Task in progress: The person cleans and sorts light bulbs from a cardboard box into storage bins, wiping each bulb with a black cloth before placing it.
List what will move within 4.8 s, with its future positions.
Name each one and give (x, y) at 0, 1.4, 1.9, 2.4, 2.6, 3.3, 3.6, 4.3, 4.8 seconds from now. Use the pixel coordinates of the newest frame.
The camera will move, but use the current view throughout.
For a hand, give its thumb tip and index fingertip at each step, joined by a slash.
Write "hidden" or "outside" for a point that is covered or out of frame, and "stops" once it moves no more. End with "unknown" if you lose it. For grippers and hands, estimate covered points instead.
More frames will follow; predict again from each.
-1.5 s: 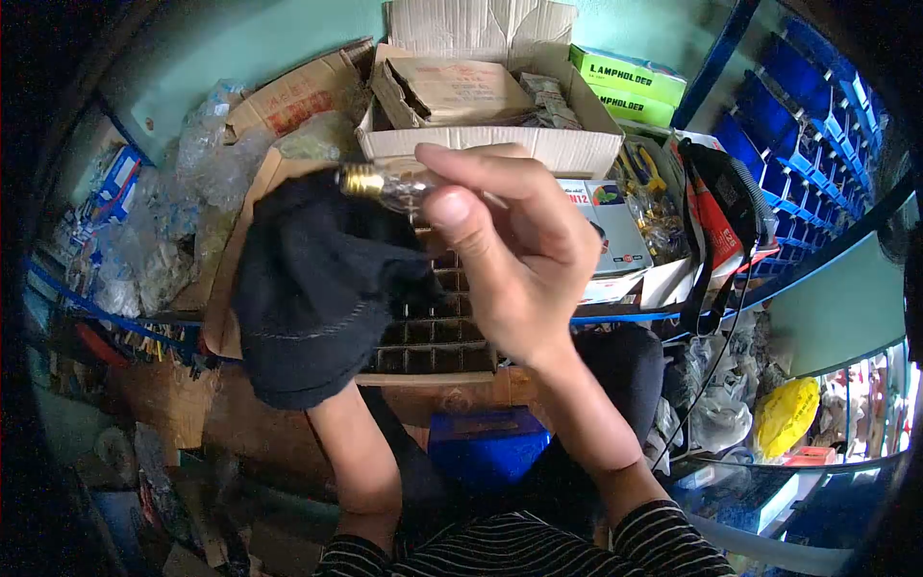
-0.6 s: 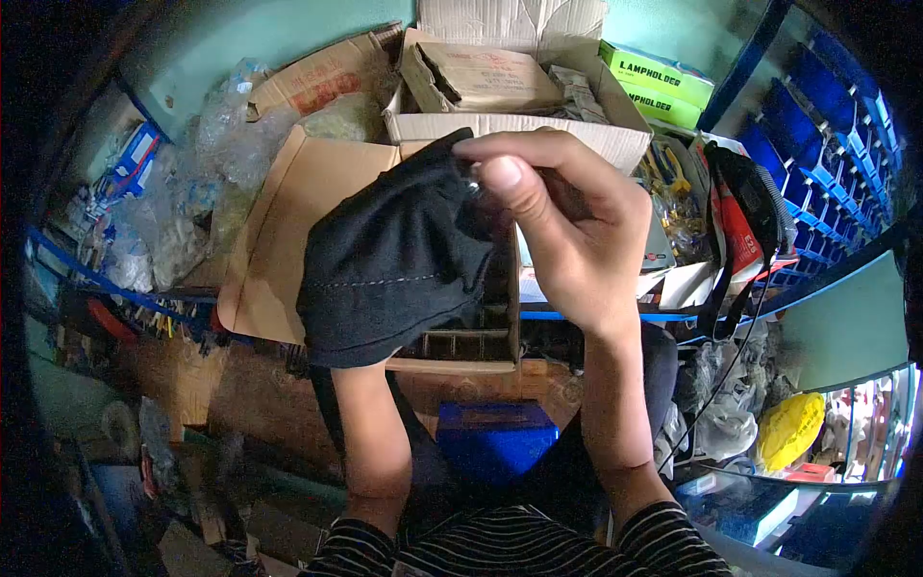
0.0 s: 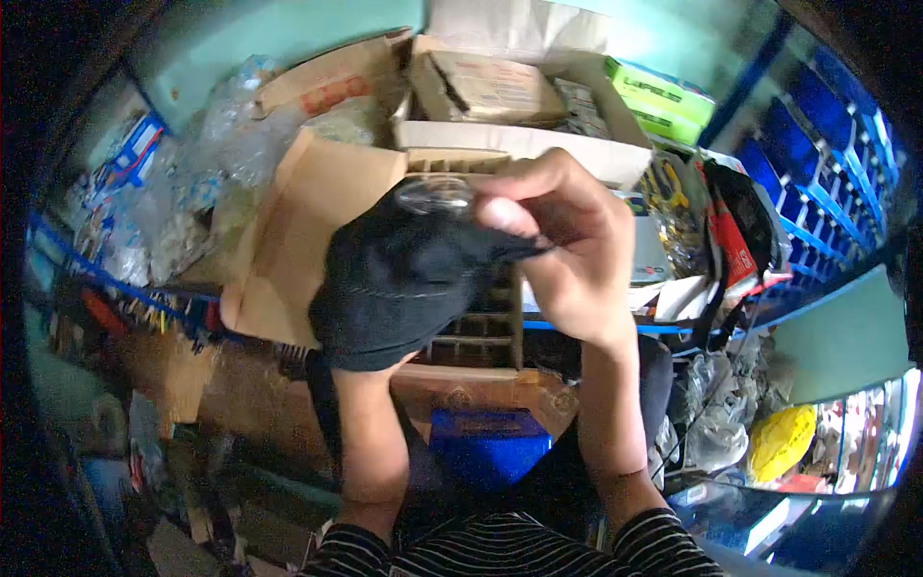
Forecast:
black cloth: (404, 277) (232, 267) (297, 261) (363, 262) (379, 267) (380, 250) (427, 285) (382, 237) (373, 243)
small clear bulb with brass base: hidden hidden (392, 291) (446, 195) (459, 197) (458, 165) (528, 136) (460, 172) (451, 180)
left hand: (402, 252)/(382, 200) (218, 255)/(210, 228) (245, 248)/(235, 217) (361, 240)/(351, 198) (384, 241)/(374, 196) (392, 236)/(385, 190) (414, 274)/(403, 228) (421, 206)/(409, 159) (408, 209)/(392, 162)
right hand: (480, 214)/(484, 194) (430, 354)/(416, 334) (422, 278)/(412, 260) (466, 204)/(466, 173) (470, 208)/(473, 186) (491, 175)/(498, 143) (548, 156)/(559, 119) (523, 171)/(526, 125) (488, 180)/(496, 196)

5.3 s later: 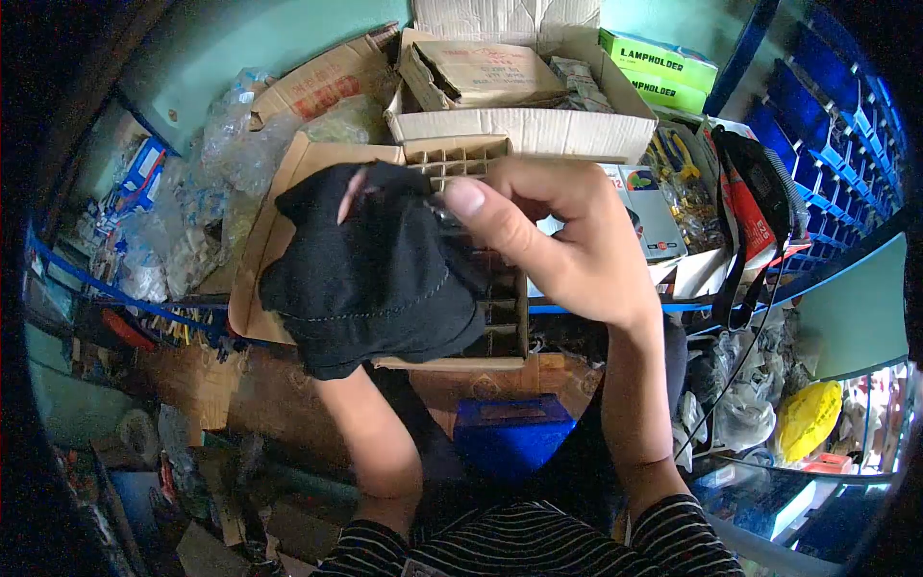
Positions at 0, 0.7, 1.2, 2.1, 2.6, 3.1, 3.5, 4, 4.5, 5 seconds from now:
black cloth: (369, 267) (357, 262) (382, 246) (325, 233) (396, 260) (397, 269) (304, 221) (227, 257) (232, 273) (258, 266)
small clear bulb with brass base: (441, 206) (444, 205) hidden hidden hidden (497, 177) (651, 126) hidden hidden hidden
left hand: (373, 209)/(371, 163) (389, 244)/(353, 192) (408, 237)/(399, 209) (299, 226)/(302, 183) (356, 213)/(348, 170) (380, 222)/(365, 170) (227, 250)/(224, 202) (180, 296)/(175, 238) (219, 262)/(201, 228) (239, 233)/(220, 202)
right hand: (455, 200)/(492, 228) (445, 208)/(451, 190) (445, 218)/(427, 187) (451, 180)/(445, 148) (450, 184)/(453, 139) (469, 190)/(474, 179) (649, 136)/(650, 118) (639, 154)/(645, 136) (393, 217)/(396, 204) (407, 195)/(406, 184)

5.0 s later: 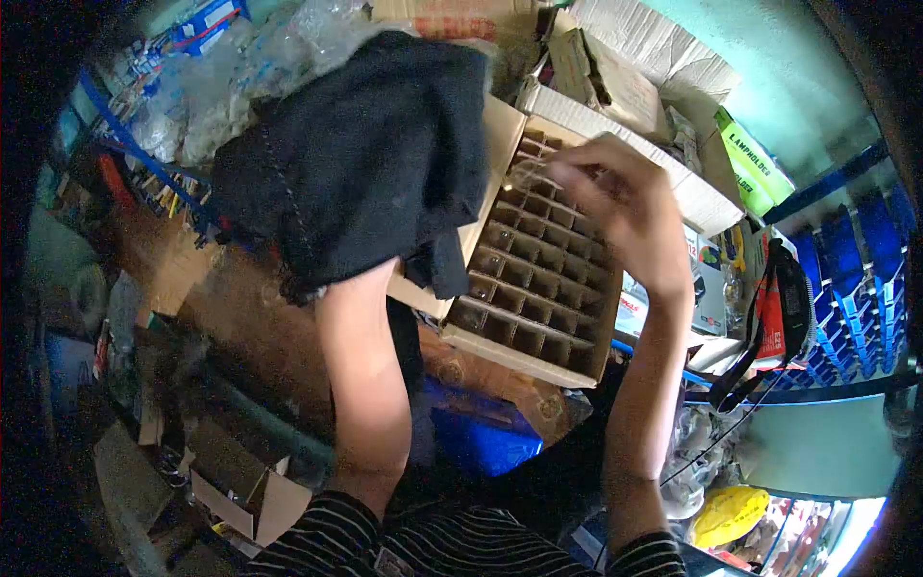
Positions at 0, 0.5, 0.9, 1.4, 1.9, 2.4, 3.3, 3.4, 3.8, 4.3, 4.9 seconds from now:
black cloth: (361, 162) (509, 215) (518, 231) (534, 214) (507, 219) (512, 220) (564, 218) (548, 207) (524, 211) (662, 173) (712, 96)
small clear bulb with brass base: (531, 173) (587, 185) (642, 200) (635, 151) (553, 118) (583, 135) (649, 179) (679, 197) (661, 195) (772, 267) hidden
left hand: (365, 109)/(347, 61) (539, 162)/(534, 103) (564, 176)/(566, 124) (573, 181)/(573, 137) (522, 187)/(523, 149) (546, 176)/(541, 142) (609, 172)/(611, 144) (598, 158)/(604, 134) (533, 143)/(541, 122) (697, 127)/(686, 111) (550, 60)/(541, 49)
right hand: (568, 177)/(563, 163) (674, 190)/(658, 176) (649, 215)/(663, 200) (658, 183)/(666, 174) (688, 208)/(719, 187) (688, 211)/(689, 194) (699, 201)/(683, 177) (708, 206)/(690, 178) (686, 222)/(693, 196) (778, 279)/(779, 269) (720, 266)/(723, 246)

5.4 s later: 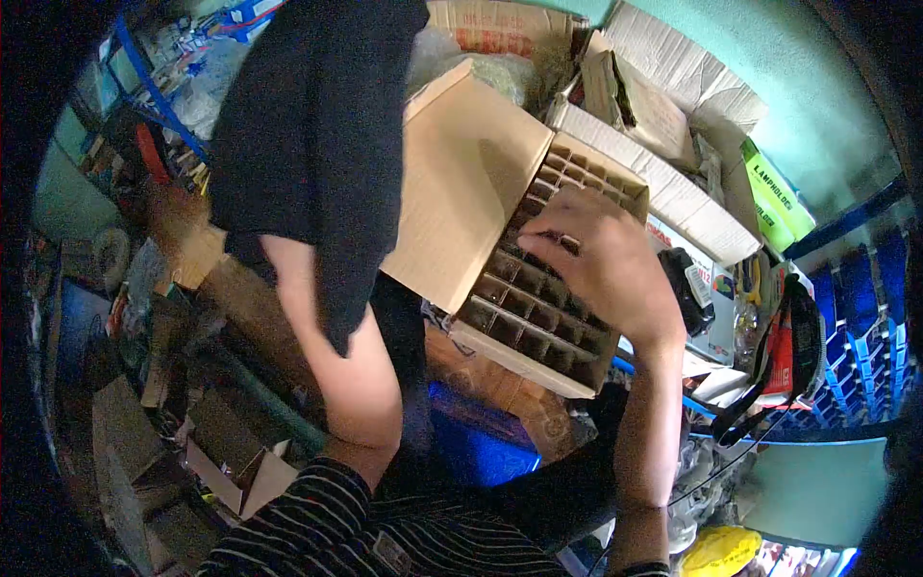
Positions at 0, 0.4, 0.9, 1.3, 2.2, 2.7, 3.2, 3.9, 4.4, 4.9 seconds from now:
black cloth: (317, 137) (453, 192) (515, 192) (572, 212) (594, 226) (561, 211) (508, 171) (450, 124) (466, 153) (549, 200)
small clear bulb with brass base: hidden (642, 162) (648, 182) (676, 179) hidden hidden hidden hidden hidden hidden
small clear bulb with brass base: hidden hidden hidden hidden hidden hidden hidden hidden (645, 201) (683, 204)
left hand: (378, 164)/(391, 153) (396, 120)/(415, 111) (530, 116)/(551, 116) (567, 117)/(590, 118) (618, 245)/(641, 224) (571, 235)/(581, 217) (500, 172)/(467, 115) (437, 101)/(461, 74) (480, 171)/(462, 128) (576, 220)/(574, 168)
right hand: (537, 245)/(539, 232) (678, 175)/(663, 164) (655, 198)/(671, 191) (701, 192)/(696, 182) (717, 190)/(706, 168) (751, 201)/(710, 200) (781, 282)/(785, 276) (541, 289)/(546, 264) (676, 211)/(668, 195) (696, 212)/(698, 204)

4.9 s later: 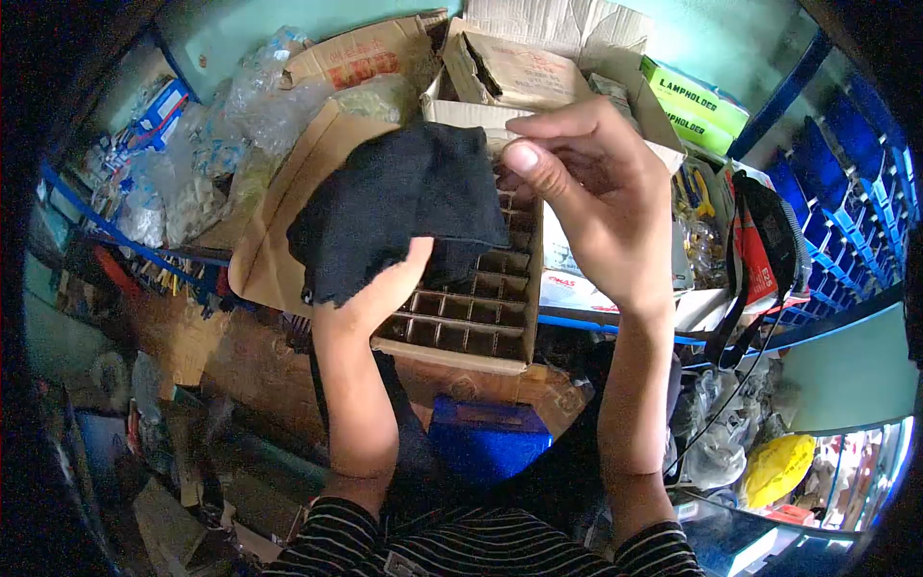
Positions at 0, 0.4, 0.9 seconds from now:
black cloth: (397, 205) (433, 214) (429, 212)
small clear bulb with brass base: (499, 153) (495, 153) (480, 132)
left hand: (427, 213)/(411, 167) (423, 161)/(470, 152) (354, 151)/(443, 129)

